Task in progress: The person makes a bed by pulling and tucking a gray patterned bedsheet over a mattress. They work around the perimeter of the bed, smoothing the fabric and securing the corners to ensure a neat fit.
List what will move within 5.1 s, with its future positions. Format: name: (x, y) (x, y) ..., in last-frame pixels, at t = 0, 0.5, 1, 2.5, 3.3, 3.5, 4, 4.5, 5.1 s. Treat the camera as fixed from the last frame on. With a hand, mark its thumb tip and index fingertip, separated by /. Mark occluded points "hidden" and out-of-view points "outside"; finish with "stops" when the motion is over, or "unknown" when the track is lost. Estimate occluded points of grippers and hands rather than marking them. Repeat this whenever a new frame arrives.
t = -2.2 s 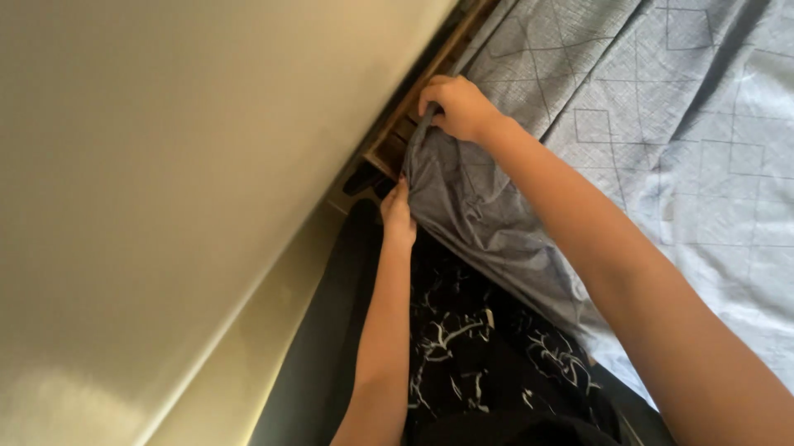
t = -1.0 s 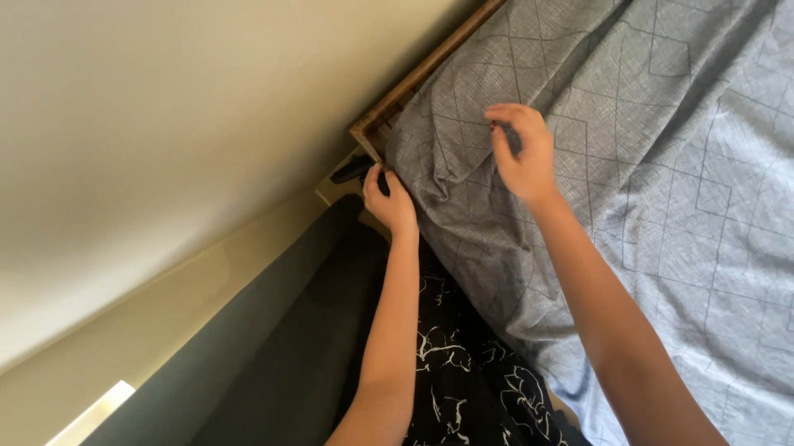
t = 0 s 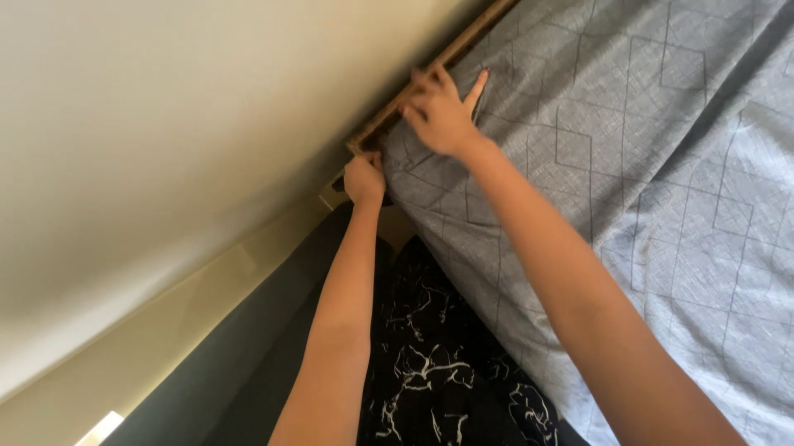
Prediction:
gray patterned bedsheet: (620, 180) (612, 201) (643, 224) (710, 287) (714, 266) (733, 283) (696, 262) (663, 245) (674, 235)
left hand: (378, 154)/(380, 157) (392, 138)/(390, 131) (377, 145)/(378, 143) (456, 238)/(418, 225) (511, 193)/(519, 155) (507, 183)/(514, 148) (401, 212)/(395, 193) (423, 184)/(413, 166) (416, 161)/(419, 154)
right hand: (405, 112)/(408, 110) (550, 183)/(579, 164) (534, 250)/(564, 221) (687, 395)/(718, 394) (652, 232)/(698, 198) (681, 217)/(706, 181) (736, 348)/(763, 319) (630, 373)/(651, 354) (497, 378)/(491, 364)

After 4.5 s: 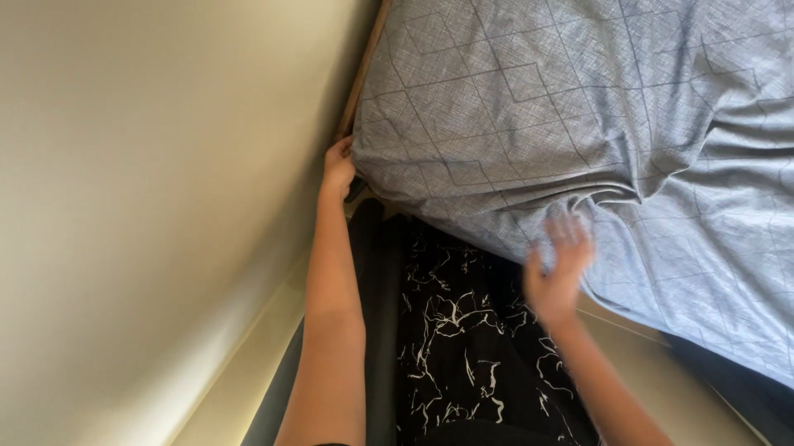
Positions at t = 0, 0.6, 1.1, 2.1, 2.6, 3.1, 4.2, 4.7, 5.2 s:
gray patterned bedsheet: (583, 142) (592, 131) (600, 138) (597, 156) (600, 163) (606, 161) (632, 160) (636, 154) (662, 134)
left hand: (364, 144)/(356, 133) (355, 127)/(360, 122) (349, 141)/(353, 129) (356, 70)/(356, 74) (389, 206)/(388, 197) (397, 185)/(402, 179) (520, 214)/(524, 193) (412, 176)/(386, 184) (408, 176)/(412, 187)
right hand: (536, 246)/(547, 225) (439, 279)/(434, 270) (462, 266)/(453, 260) (551, 259)/(526, 251) (573, 275)/(538, 258) (611, 270)/(543, 268) (646, 302)/(615, 319) (720, 210)/(699, 241) (751, 195)/(754, 218)

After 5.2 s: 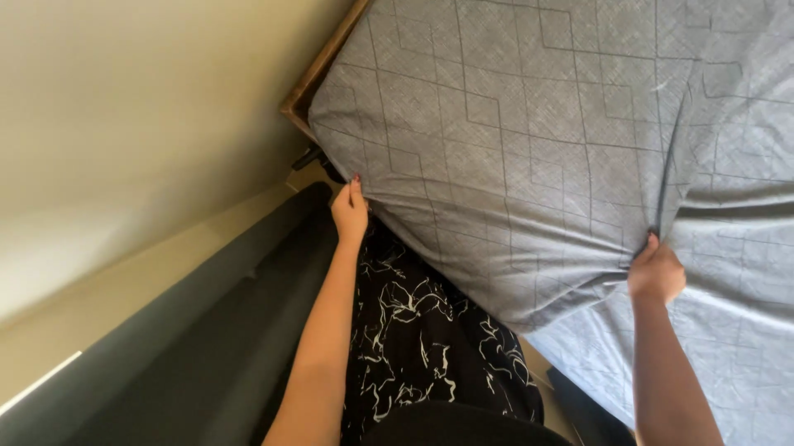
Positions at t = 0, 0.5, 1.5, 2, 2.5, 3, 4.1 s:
gray patterned bedsheet: (583, 173) (597, 152) (563, 131) (552, 150) (555, 192) (590, 223) (566, 212)
left hand: (356, 181)/(362, 188) (330, 165)/(328, 172) (342, 74)/(346, 103) (305, 82)/(329, 90) (314, 145)/(309, 137) (447, 189)/(432, 154) (477, 155)/(470, 136)
right hand: (651, 235)/(652, 254) (641, 229)/(639, 243) (491, 151)/(520, 139) (484, 156)/(515, 142) (527, 211)/(546, 197) (626, 323)/(626, 326) (620, 191)/(625, 201)

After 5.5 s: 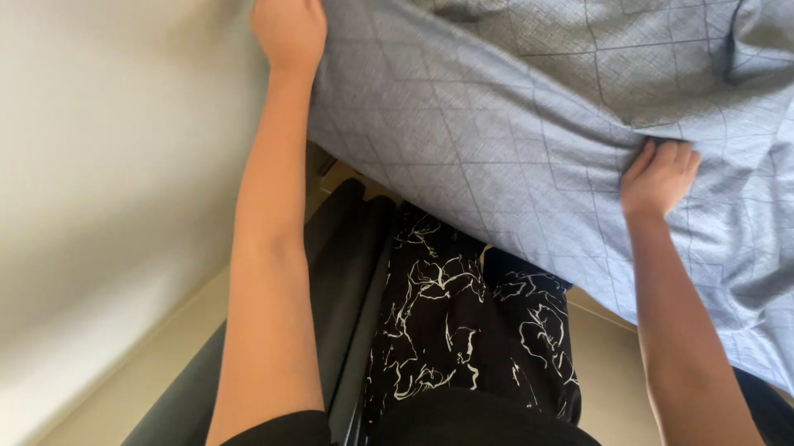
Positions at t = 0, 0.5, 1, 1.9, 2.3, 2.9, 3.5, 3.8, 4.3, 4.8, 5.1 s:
gray patterned bedsheet: (571, 142) (577, 130) (578, 133) (578, 141) (573, 136) (572, 126) (563, 123) (567, 119) (577, 137) (550, 117) (556, 115)
right hand: (654, 149)/(654, 157) (680, 102)/(681, 116) (745, 69)/(731, 80) (455, 236)/(471, 216) (463, 230)/(481, 217) (477, 242)/(490, 229) (490, 232)/(484, 227) (486, 233)/(479, 241) (462, 246)/(458, 259) (420, 148)/(416, 115) (435, 154)/(425, 125)

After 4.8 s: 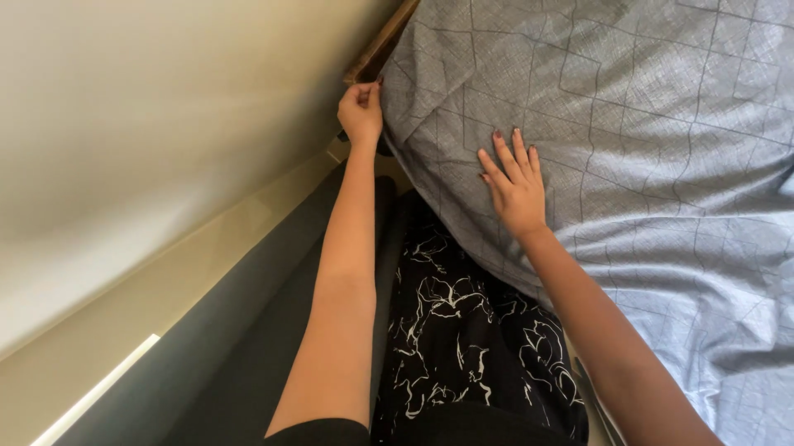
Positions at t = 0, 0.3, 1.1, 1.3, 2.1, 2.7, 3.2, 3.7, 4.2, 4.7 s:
gray patterned bedsheet: (608, 167) (614, 167) (594, 169) (608, 172) (640, 186) (633, 200) (644, 166) (668, 209) (656, 207) (640, 219)
left hand: (373, 84)/(375, 87) (374, 91)/(377, 87) (438, 127)/(394, 107) (444, 146)/(395, 111) (437, 159)/(440, 155) (477, 175)/(446, 157) (509, 197)/(480, 175) (505, 200)/(474, 177) (463, 157)/(440, 157) (444, 185)/(443, 168)
right hand: (478, 181)/(481, 151) (491, 187)/(487, 160) (492, 226)/(525, 184) (495, 231)/(529, 191) (487, 268)/(499, 248) (485, 257)/(497, 248) (534, 262)/(521, 237) (540, 265)/(519, 252) (546, 255)/(515, 252) (544, 256)/(518, 251)

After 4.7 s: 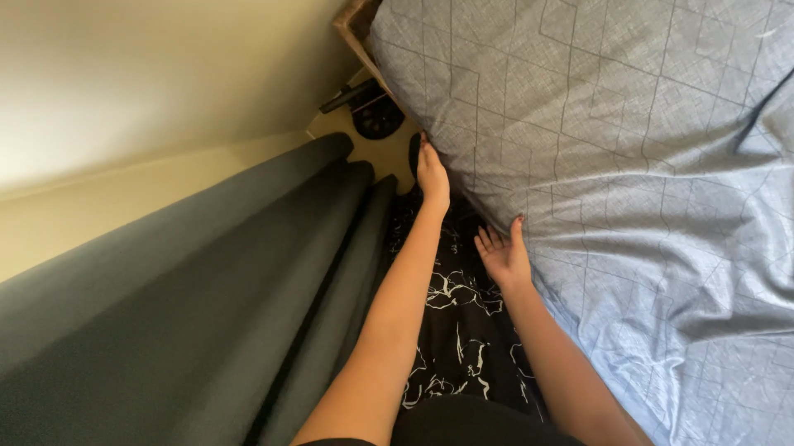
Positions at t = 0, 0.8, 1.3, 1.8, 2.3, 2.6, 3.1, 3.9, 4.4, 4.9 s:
gray patterned bedsheet: (614, 180) (628, 166) (637, 162) (634, 133) (623, 119) (620, 119) (614, 112) (622, 160) (675, 211) (714, 248)
left hand: (425, 143)/(425, 131) (452, 106)/(429, 116) (483, 160)/(443, 151) (519, 178)/(479, 178) (506, 194)/(505, 183) (414, 172)/(413, 153) (399, 54)/(403, 65) (457, 105)/(404, 93) (543, 241)/(531, 225) (525, 257)/(532, 250)
right hand: (521, 220)/(495, 223) (524, 220)/(513, 209) (487, 188)/(479, 177) (445, 181)/(440, 153) (445, 174)/(439, 149) (441, 180)/(439, 162) (417, 180)/(429, 140) (445, 192)/(443, 177) (587, 244)/(619, 220) (609, 266)/(611, 266)

